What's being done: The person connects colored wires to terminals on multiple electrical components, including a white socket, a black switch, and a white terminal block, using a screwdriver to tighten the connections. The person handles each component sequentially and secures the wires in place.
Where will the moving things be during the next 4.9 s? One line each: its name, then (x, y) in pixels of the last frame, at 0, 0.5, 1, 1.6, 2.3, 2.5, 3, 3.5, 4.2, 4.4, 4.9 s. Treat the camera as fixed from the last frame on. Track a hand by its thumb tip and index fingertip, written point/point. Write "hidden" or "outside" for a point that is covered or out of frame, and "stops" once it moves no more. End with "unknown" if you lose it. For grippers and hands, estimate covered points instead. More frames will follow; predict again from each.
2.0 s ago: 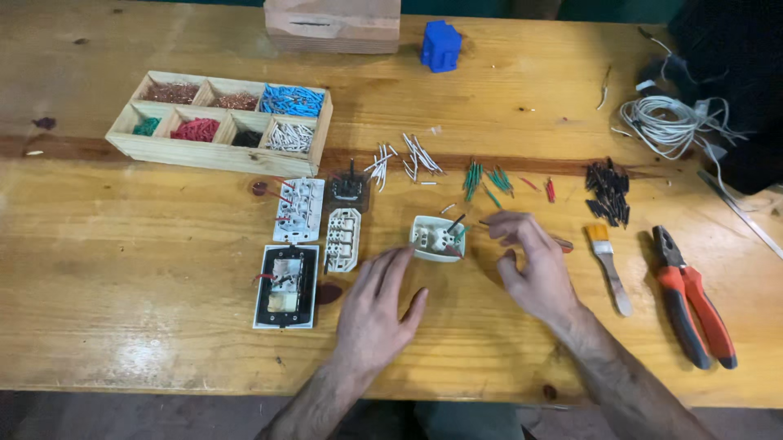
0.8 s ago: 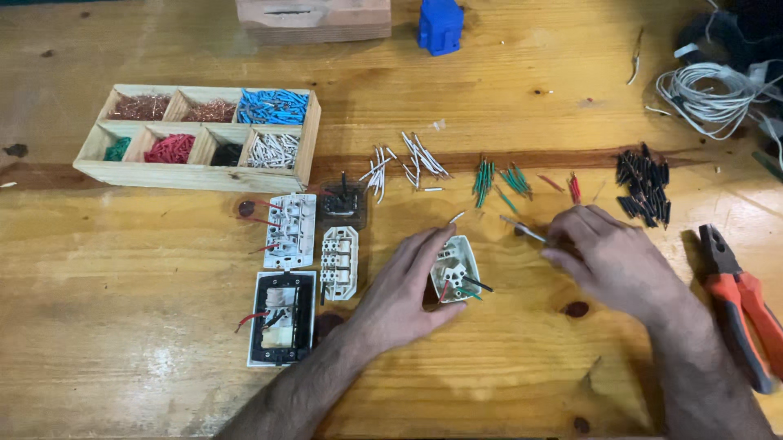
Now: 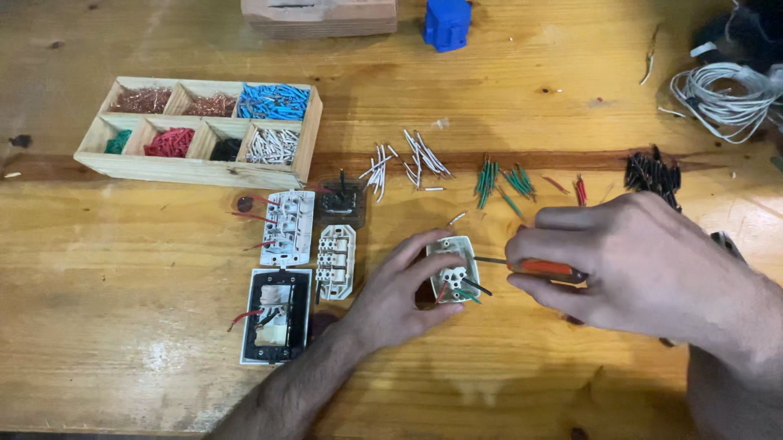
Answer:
orange-handled screwdriver: (521, 265) (498, 272) (489, 269) (485, 252) (480, 254) (480, 258) (481, 268) (487, 266) hidden hidden hidden
left hand: (461, 307)/(461, 262) (460, 283)/(470, 270) (466, 276)/(471, 263) (470, 277)/(481, 265) (472, 276)/(475, 263) (471, 278)/(472, 267) (473, 279)/(477, 267) (472, 283)/(470, 270) (467, 292)/(464, 279) stops
right hand: (518, 276)/(518, 265) (481, 284)/(490, 256) (472, 281)/(477, 252) (478, 275)/(490, 253) (482, 269)/(494, 248) (499, 271)/(487, 258) (490, 274)/(493, 260) (477, 279)/(488, 251) (468, 287)/(477, 267) (484, 289)/(463, 273) (494, 295)/(476, 278)

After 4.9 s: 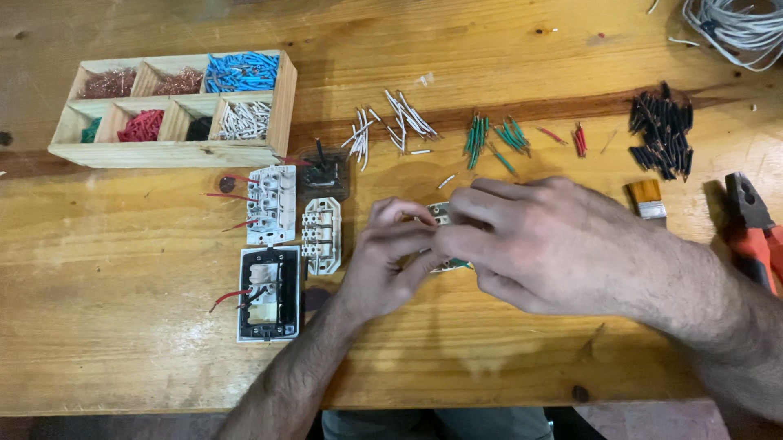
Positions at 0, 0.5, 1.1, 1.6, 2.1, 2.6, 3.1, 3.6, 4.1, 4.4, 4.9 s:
white socket box: (447, 238) (446, 236) (444, 240) (439, 242) (437, 249) (432, 252) (434, 251) (432, 251) (430, 251) (438, 252) (438, 246)
left hand: (452, 253)/(449, 247) (453, 253)/(450, 244) (441, 243)/(449, 227) (438, 244)/(449, 230) (438, 241)/(441, 238) (427, 239)/(418, 239) (428, 239)/(419, 239) (431, 236)/(424, 240) (431, 236)/(429, 229) (437, 236)/(421, 241) (434, 239)/(432, 231)
right hand: (479, 257)/(457, 241) (476, 266)/(454, 242) (445, 235)/(460, 214) (429, 250)/(442, 213) (431, 256)/(403, 211) (431, 241)/(379, 212) (408, 240)/(392, 195) (402, 252)/(412, 217) (483, 236)/(383, 220) (437, 244)/(378, 210) (467, 232)/(370, 211)

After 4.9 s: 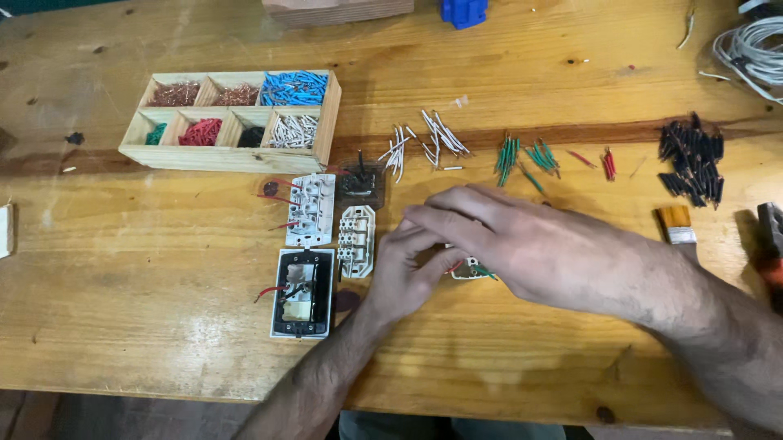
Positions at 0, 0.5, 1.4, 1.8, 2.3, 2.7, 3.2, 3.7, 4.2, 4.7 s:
orange-handled screwdriver: hidden hidden (472, 214) (518, 208) (509, 227) stops
short black wire: hidden hidden (491, 265) (491, 264) (492, 267) (500, 265) (515, 256) (479, 252) (491, 262) (476, 255)
left hand: (466, 250)/(465, 242) (465, 245)/(450, 253) (479, 252)/(472, 235) (443, 227)/(450, 222) (469, 256)/(467, 232) (482, 292)/(479, 248) (483, 291)/(480, 248) (467, 253)/(468, 246) (476, 255)/(466, 249) (475, 261)/(476, 249)
right hand: (501, 243)/(414, 217) (462, 249)/(425, 202) (480, 222)/(474, 191) (530, 220)/(535, 197) (510, 233)/(510, 216) (499, 277)/(508, 263) (513, 259)/(518, 261) (495, 263)/(500, 255) (495, 264)/(501, 265) (487, 275)/(497, 263)

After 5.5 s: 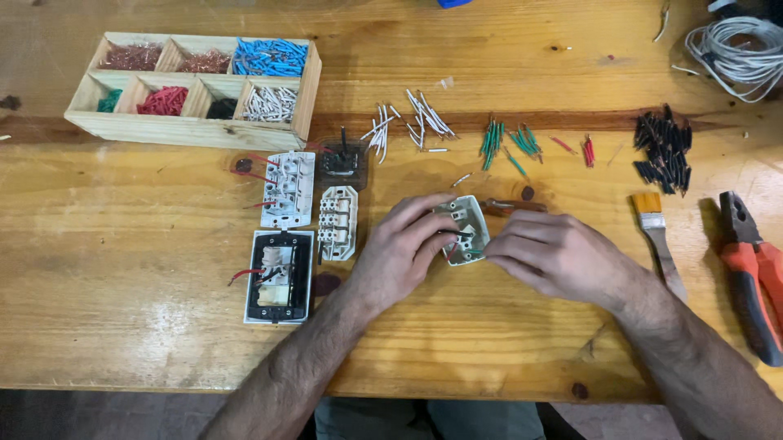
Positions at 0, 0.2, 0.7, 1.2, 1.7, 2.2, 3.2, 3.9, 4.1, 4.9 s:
white socket box: (462, 231) (465, 238) (467, 240) (466, 241) (464, 240) (461, 252) (455, 248) (455, 248) (455, 248) (449, 244)
short black wire: (455, 233) (453, 235) (435, 238) (434, 238) (438, 235) (474, 245) (491, 251) (477, 236) (470, 230) (442, 197)
short green wire: (477, 254) (478, 260) (484, 261) (484, 263) (489, 257) (479, 261) (488, 250) (478, 238) (471, 232) (443, 203)
short red wire: hidden (449, 260) (452, 262) (451, 264) (457, 263) (451, 276) (453, 275) stops
left hand: (456, 235)/(460, 228) (456, 235)/(460, 230) (450, 239)/(450, 229) (450, 236)/(447, 228) (449, 236)/(443, 229) (472, 247)/(470, 241) (480, 255)/(485, 243) (477, 249)/(480, 233) (466, 237)/(474, 225) (431, 202)/(437, 193)
right hand: (491, 258)/(491, 258) (493, 270)/(488, 270) (498, 269)/(491, 257) (503, 274)/(494, 255) (515, 248)/(523, 233) (489, 266)/(505, 264) (486, 249)/(489, 249) (487, 239)/(481, 250) (487, 234)/(483, 236) (473, 248)/(470, 215)

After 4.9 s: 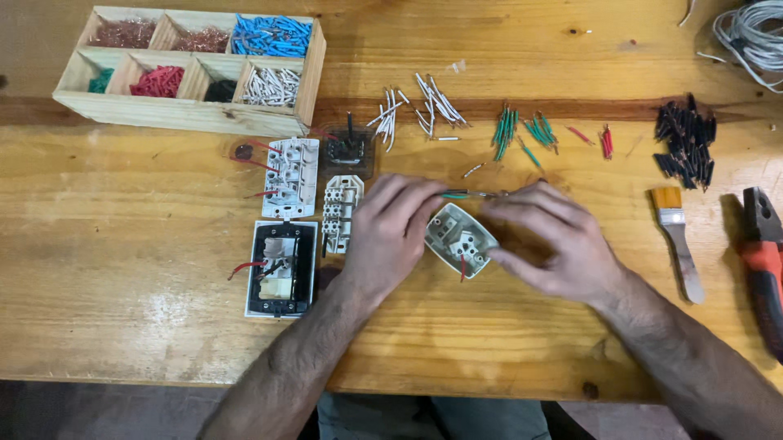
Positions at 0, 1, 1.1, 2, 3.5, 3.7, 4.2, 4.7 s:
white socket box: (460, 241) (475, 239) (476, 240) (480, 243) (474, 248) stops
orange-handled screwdriver: (500, 196) (505, 198) (507, 199) (546, 231) (513, 233) (516, 234) (524, 237) (518, 235)
short black wire: (454, 191) hidden hidden hidden (424, 204) stops
short green wire: (454, 197) hidden hidden hidden (401, 210) stops
short red wire: (462, 268) (499, 261) (496, 259) (504, 258) (497, 261) hidden hidden hidden
left hand: (440, 195)/(447, 186) (479, 266)/(477, 210) (482, 275)/(479, 210) (488, 245)/(487, 231) (482, 254)/(498, 235) (483, 256)/(493, 242) (496, 253)/(498, 239) (494, 246)/(493, 236)
right hand: (484, 244)/(481, 210) (533, 229)/(502, 192) (528, 217)/(509, 190) (561, 241)/(569, 208) (523, 253)/(508, 227) (516, 269)/(493, 263) (509, 247)/(521, 226) (483, 251)/(530, 221)

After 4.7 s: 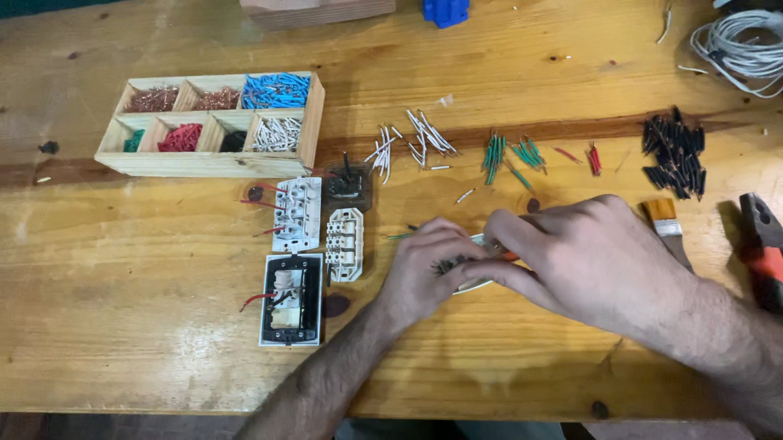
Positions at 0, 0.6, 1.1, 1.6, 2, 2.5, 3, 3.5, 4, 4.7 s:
white socket box: (466, 264) (471, 265) (467, 268) (466, 270) (470, 267) (467, 263) (469, 265) (479, 278) stops
orange-handled screwdriver: (502, 254) (504, 253) (515, 255) (525, 223) (523, 221) (523, 221) (523, 221) (523, 221) (523, 221) hidden
short red wire: hidden hidden (495, 289) (489, 285) (492, 280) (493, 272) (513, 257) (496, 264) (452, 226) (419, 219)
left hand: (488, 266)/(488, 256) (486, 265)/(491, 260) (497, 273)/(490, 257) (464, 261)/(450, 207) (477, 300)/(479, 245) (473, 294)/(473, 245) (472, 294)/(473, 248) (481, 275)/(480, 249) (443, 230)/(439, 234) (420, 232)/(418, 230)
right hand: (473, 271)/(515, 240) (491, 278)/(498, 236) (532, 255)/(531, 233) (529, 237)/(542, 227) (516, 261)/(520, 242) (511, 273)/(508, 273) (515, 258)/(518, 255) (506, 266)/(507, 258) (466, 223)/(471, 217) (435, 223)/(435, 213)

